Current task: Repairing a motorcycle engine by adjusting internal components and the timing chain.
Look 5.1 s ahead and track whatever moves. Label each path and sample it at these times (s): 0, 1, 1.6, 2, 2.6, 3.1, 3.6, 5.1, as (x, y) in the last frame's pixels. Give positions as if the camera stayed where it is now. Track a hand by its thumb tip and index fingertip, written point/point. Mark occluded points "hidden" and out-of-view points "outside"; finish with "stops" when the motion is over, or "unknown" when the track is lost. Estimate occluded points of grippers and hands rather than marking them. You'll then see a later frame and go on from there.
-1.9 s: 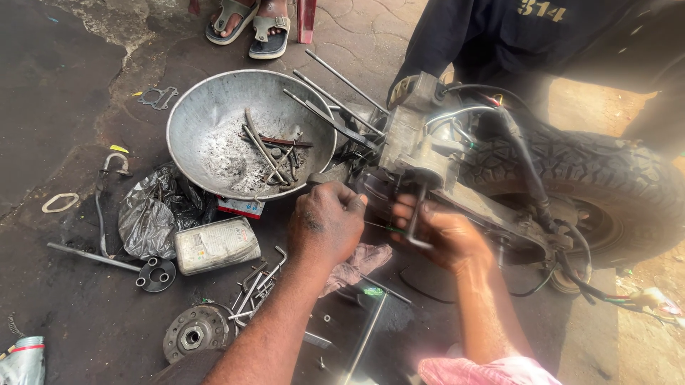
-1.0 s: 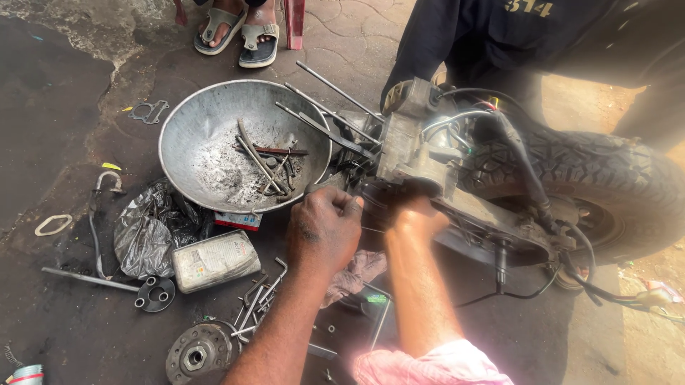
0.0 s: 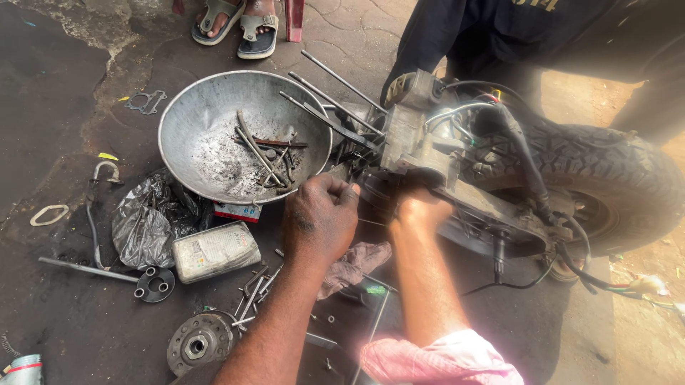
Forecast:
right hand: (417, 171)/(417, 174) (420, 175)/(422, 176) (423, 179)/(426, 176) (423, 180)/(424, 177) (426, 175)/(428, 171) (422, 186)/(424, 183) stops

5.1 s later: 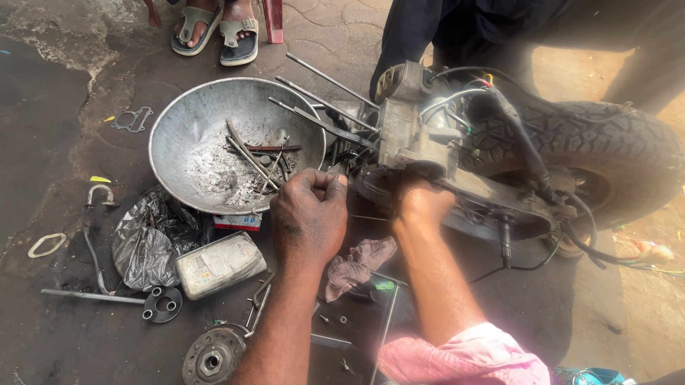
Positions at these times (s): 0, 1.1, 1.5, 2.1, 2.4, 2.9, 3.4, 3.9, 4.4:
long black chain guide: (321, 124) (321, 124) (321, 124) (320, 119) (306, 117) (312, 102) (310, 103) (315, 99) (304, 125)
left hand: (343, 179)/(335, 190) (343, 179)/(337, 189) (341, 176)/(333, 189) (342, 131)/(334, 154) (341, 119)/(328, 143) (343, 108)/(341, 139) (334, 106)/(338, 137) (339, 101)/(341, 134) (321, 123)/(321, 135)
right hand: (410, 174)/(416, 165) (413, 166)/(415, 165) (419, 195)/(419, 200) (353, 298)/(360, 286) (358, 292)/(361, 284) (374, 275)/(372, 272) (379, 264)/(378, 264) (386, 261)/(388, 254) (390, 260)/(389, 254)

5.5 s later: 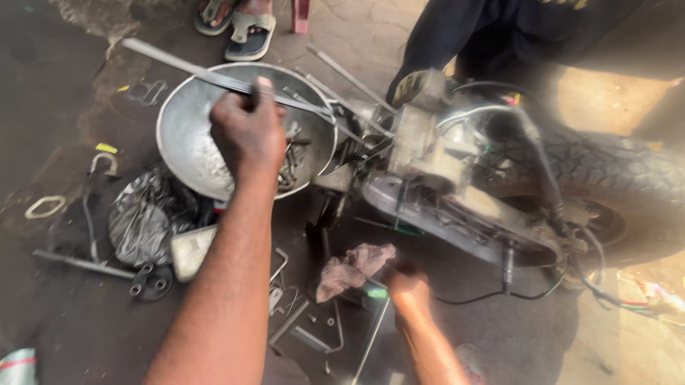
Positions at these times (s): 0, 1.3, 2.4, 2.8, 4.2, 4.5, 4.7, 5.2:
long black chain guide: (238, 86) (303, 276) stops
timing chain: (348, 159) (348, 159) (354, 158) (367, 137) (362, 126) (362, 115) (356, 98) (332, 129)
green-handled screwdriver: (393, 226) (393, 226) hidden hidden (413, 236) (404, 234) (406, 230) (411, 229)
left hand: (270, 71)/(276, 95) (350, 160)/(344, 154) (350, 164)/(350, 154) (361, 131)/(357, 122) (359, 126)/(336, 123) (354, 106)/(350, 110) (343, 66)/(341, 68) (293, 103)/(336, 121)
right hand: (391, 271)/(391, 266) (391, 281)/(392, 276) (404, 255)/(401, 248) (410, 280)/(426, 284) (398, 237)/(392, 236) (394, 234)/(380, 232) (400, 234)/(390, 230) (395, 227)/(388, 232)

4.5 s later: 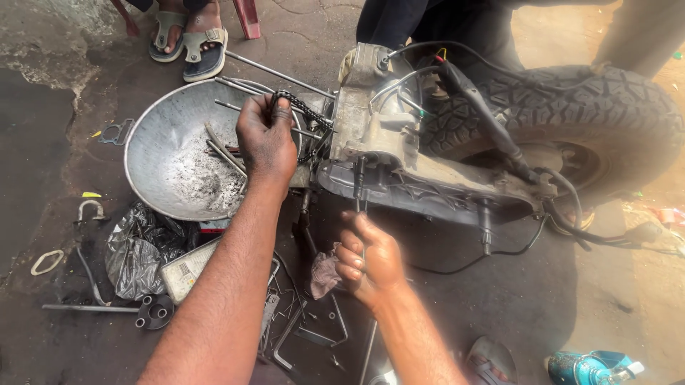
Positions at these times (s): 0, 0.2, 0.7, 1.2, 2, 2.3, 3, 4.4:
timing chain: (300, 108) (279, 94) (277, 129) (282, 132) (271, 134) (273, 139) (286, 130) (281, 202)
green-handled screwdriver: (364, 214) (366, 209) (370, 207) (380, 206) (386, 210) (387, 217) (365, 214) hidden
left hand: (286, 101)/(285, 106) (252, 67)/(251, 69) (228, 116)/(277, 121) (245, 112)/(265, 119) (237, 128)/(247, 120) (232, 127)/(269, 128) (247, 114)/(290, 118) (262, 220)/(273, 197)
right hand: (361, 216)/(348, 217) (368, 214)/(358, 213) (361, 208)/(356, 215) (369, 206)/(372, 207) (378, 219)/(387, 212) (381, 220)/(392, 217) (353, 217)/(354, 221) (618, 254)/(614, 249)

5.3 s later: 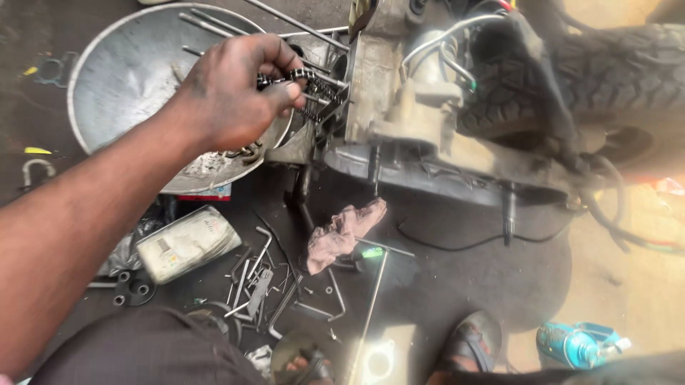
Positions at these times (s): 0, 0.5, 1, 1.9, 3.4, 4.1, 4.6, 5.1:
timing chain: (296, 79) (310, 59) (301, 76) (301, 60) outside (302, 24) (292, 28) (288, 42)
green-handled screwdriver: hidden hidden hidden (378, 148) (390, 167) (373, 197) (349, 184) (329, 173)
left hand: (288, 98)/(288, 84) (313, 73)/(300, 47) (292, 77)/(286, 70) (289, 59)/(296, 51) outside outside/(285, 9) outside/(273, 21) (247, 1)/(269, 30)

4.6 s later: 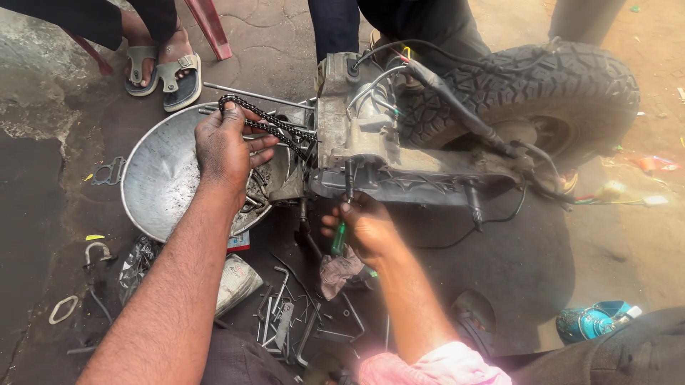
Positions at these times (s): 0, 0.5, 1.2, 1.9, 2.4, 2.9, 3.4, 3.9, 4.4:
timing chain: (268, 121) (267, 130) (267, 142) (260, 140) (266, 143) (276, 152) (273, 168) (275, 134) (264, 125)
green-handled screwdriver: (341, 227) (323, 221) (344, 208) (342, 212) (342, 208) (336, 209) stops
left hand: (230, 101)/(254, 119) (234, 112)/(253, 126) (235, 128)/(246, 126) (232, 132)/(245, 122) (222, 122)/(288, 130) (262, 138)/(276, 138) (258, 179)/(264, 169) (257, 141)/(248, 132) (221, 93)/(279, 116)
right hand: (342, 206)/(342, 200) (330, 200)/(329, 189) (332, 204)/(336, 200) (331, 203)/(335, 198) (331, 201)/(335, 197) (322, 203)/(331, 199) stops

